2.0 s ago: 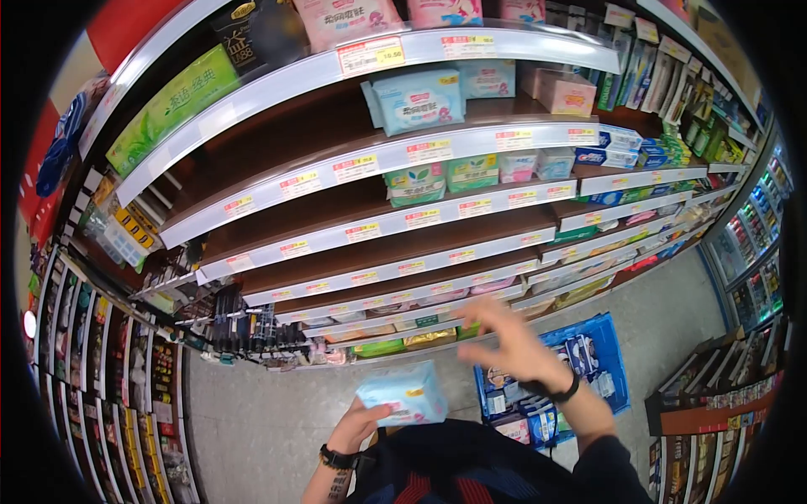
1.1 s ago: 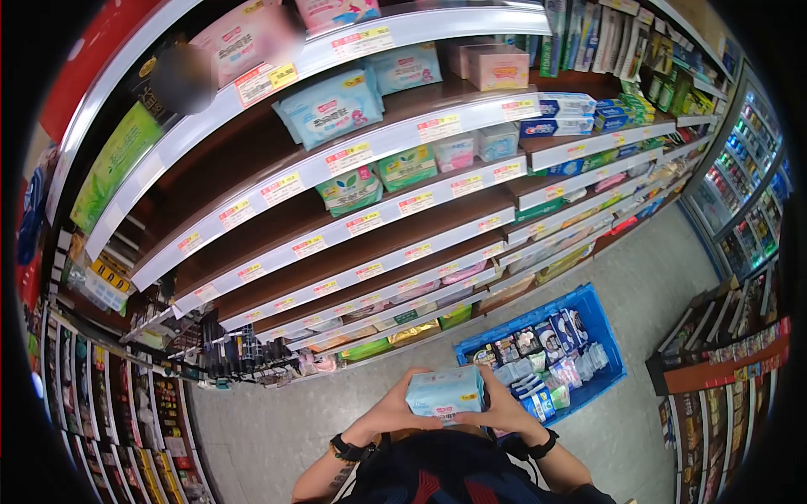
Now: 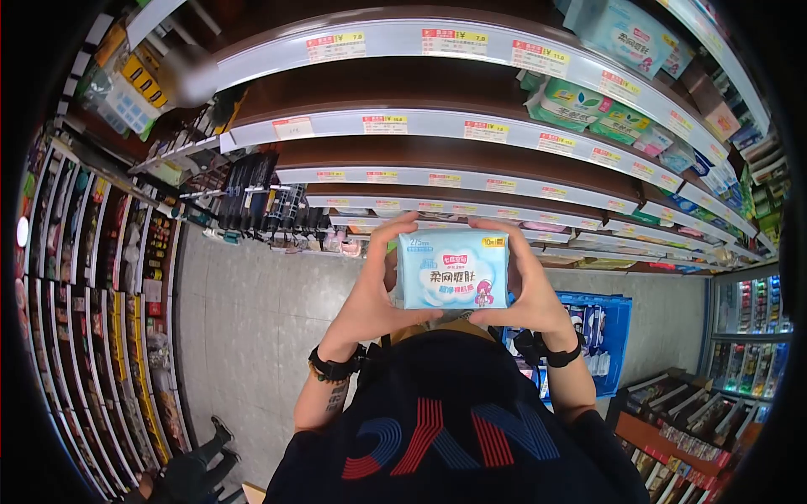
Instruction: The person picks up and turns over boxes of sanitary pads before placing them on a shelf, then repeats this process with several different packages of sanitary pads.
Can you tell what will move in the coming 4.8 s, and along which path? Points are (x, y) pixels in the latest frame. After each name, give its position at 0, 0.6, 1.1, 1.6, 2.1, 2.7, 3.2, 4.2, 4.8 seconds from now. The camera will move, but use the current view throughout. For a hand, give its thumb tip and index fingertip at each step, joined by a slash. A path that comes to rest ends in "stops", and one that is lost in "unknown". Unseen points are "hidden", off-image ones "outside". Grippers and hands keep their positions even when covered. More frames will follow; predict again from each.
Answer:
light blue sanitary pad pack: (453, 267) (492, 249) (506, 235) (505, 229) (495, 231) (487, 238) (496, 249) (501, 263) (497, 280)
left hand: (439, 316)/(417, 222) (474, 305)/(445, 206) (473, 272)/(456, 207) (460, 250)/(450, 207) (446, 239)/(449, 210) (433, 244)/(444, 213) (423, 231)/(448, 210) (441, 238)/(449, 247) (467, 285)/(435, 270)
right hand: (472, 319)/(482, 222) (516, 309)/(535, 200) (552, 270)/(546, 207) (558, 245)/(542, 204) (551, 244)/(526, 210) (553, 228)/(525, 225) (546, 224)/(531, 224) (550, 259)/(537, 236) (524, 285)/(540, 258)

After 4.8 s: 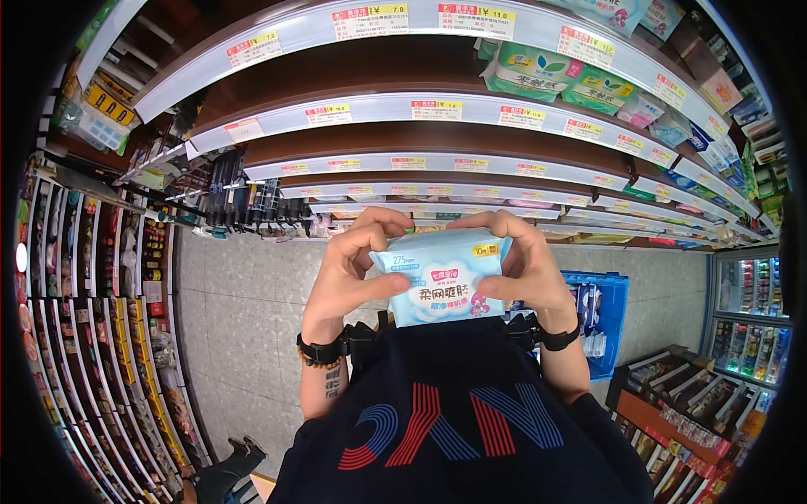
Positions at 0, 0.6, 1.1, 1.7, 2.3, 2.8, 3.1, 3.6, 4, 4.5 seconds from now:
light blue sanitary pad pack: (444, 277) (443, 275) (443, 279) (453, 281) (460, 282) (458, 275) (447, 269) (442, 271) stops
left hand: (410, 283)/(376, 268) (408, 272)/(380, 261) (407, 273)/(374, 266) (401, 265)/(397, 271) (406, 295)/(405, 281) (401, 284)/(400, 272) (399, 267)/(393, 253) (395, 265)/(388, 252) (393, 267)/(379, 261) (395, 267)/(380, 264)
right hand: (475, 282)/(496, 250) (472, 289)/(500, 254) (475, 289)/(492, 255) (486, 286)/(498, 252) (520, 268)/(499, 232) (510, 250)/(491, 224) (485, 270)/(492, 237) (477, 279)/(485, 239) stops

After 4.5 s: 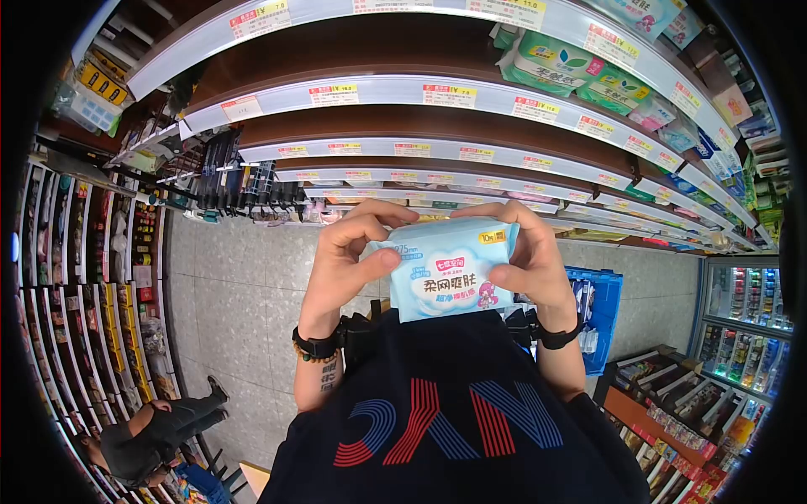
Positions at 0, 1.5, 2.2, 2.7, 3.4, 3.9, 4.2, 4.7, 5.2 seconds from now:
light blue sanitary pad pack: (449, 268) (452, 271) (455, 272) (445, 260) (449, 256) (453, 244) (467, 225) (464, 236) (468, 232)
left hand: (402, 258)/(385, 254) (390, 262)/(386, 256) (395, 266)/(396, 252) (408, 247)/(412, 200) (415, 225)/(429, 206) (393, 212)/(407, 195) (389, 215)/(408, 226) (398, 221)/(403, 224) (399, 250)/(403, 235)
right hand: (490, 274)/(492, 235) (494, 275)/(495, 233) (498, 279)/(493, 231) (487, 271)/(487, 217) (513, 253)/(483, 186) (488, 253)/(486, 190) (513, 232)/(498, 190) (524, 224)/(484, 201) (525, 207)/(473, 206)

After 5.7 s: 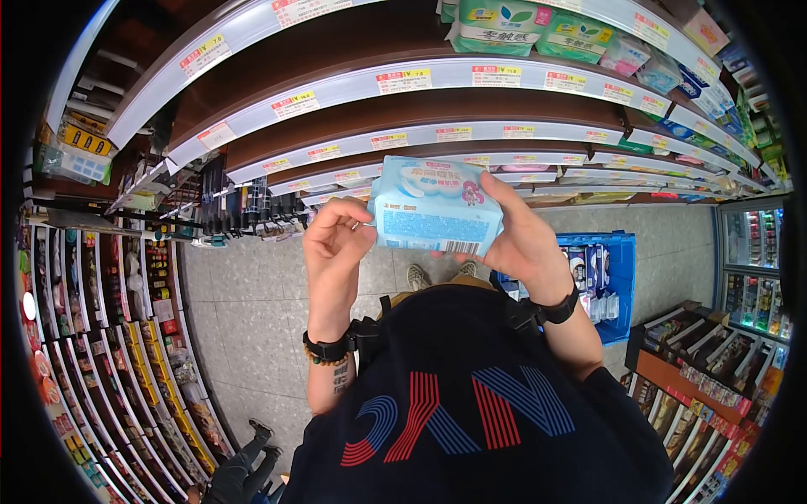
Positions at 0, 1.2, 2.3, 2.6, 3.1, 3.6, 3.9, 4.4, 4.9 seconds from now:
light blue sanitary pad pack: (436, 208) (426, 195) (435, 199) (438, 199) (442, 200) (448, 202) stops
left hand: (373, 232)/(367, 221) (367, 225)/(361, 214) (362, 219)/(364, 210) (363, 223)/(365, 214) (363, 227)/(369, 214) (387, 253)/(379, 238) (388, 255)/(380, 241) stops
right hand: (490, 171)/(439, 183) (480, 168)/(435, 173) (496, 172)/(446, 171) (499, 177)/(451, 171) (506, 192)/(459, 172) (506, 210)/(477, 164) stops

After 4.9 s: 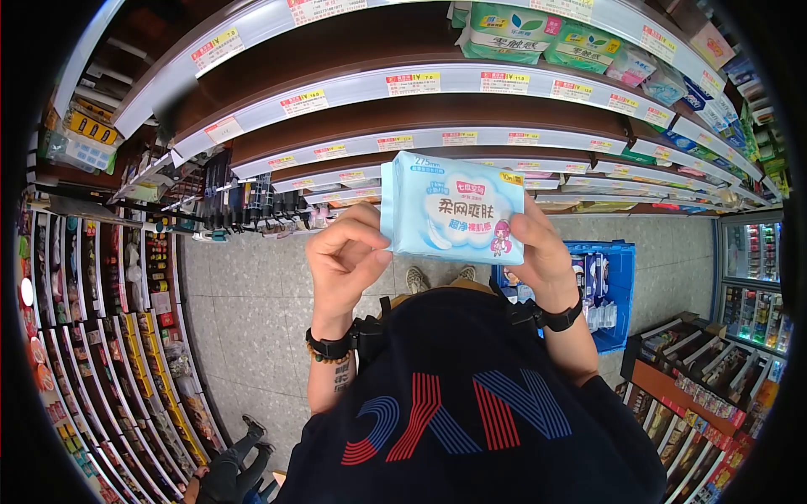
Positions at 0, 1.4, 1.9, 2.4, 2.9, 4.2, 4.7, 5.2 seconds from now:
light blue sanitary pad pack: (454, 208) outside outside outside outside outside outside hidden
left hand: (392, 253)/(384, 246) (359, 313)/(360, 315) (357, 291)/(361, 292) (358, 297)/(360, 300) (361, 286)/(362, 288) (362, 297)/(363, 301) (378, 274)/(378, 272) (374, 310)/(377, 306)

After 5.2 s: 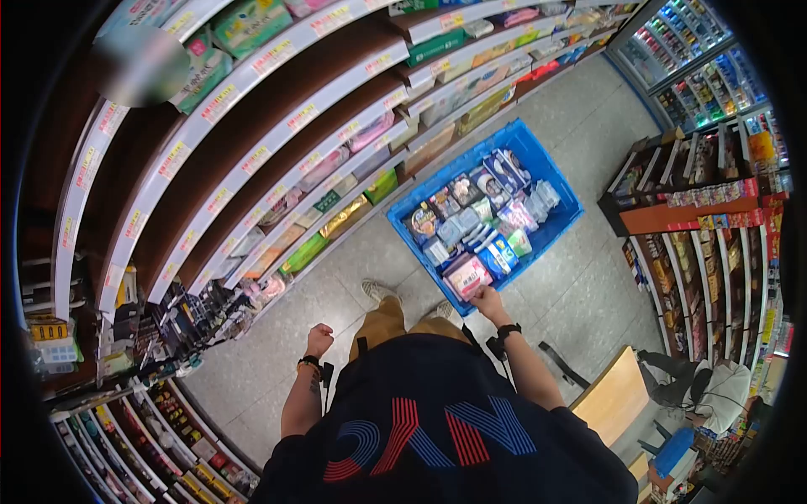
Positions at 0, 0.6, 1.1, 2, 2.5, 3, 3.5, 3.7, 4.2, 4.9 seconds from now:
left hand: (332, 338)/(332, 332) (360, 367)/(359, 361) (358, 359)/(356, 351) (357, 338)/(356, 334) (359, 335)/(358, 333) (355, 333)/(355, 331) (354, 337)/(355, 335) (351, 346)/(352, 346) (358, 398)/(359, 398) (364, 320)/(357, 304)
right hand: (471, 299)/(477, 300) (493, 318)/(494, 315) (501, 323)/(500, 323) (506, 314)/(504, 313) (506, 317)/(505, 316) (505, 314)/(503, 315) (500, 314)/(501, 317) (486, 287)/(487, 289) (444, 264)/(429, 247) (457, 279)/(445, 240)

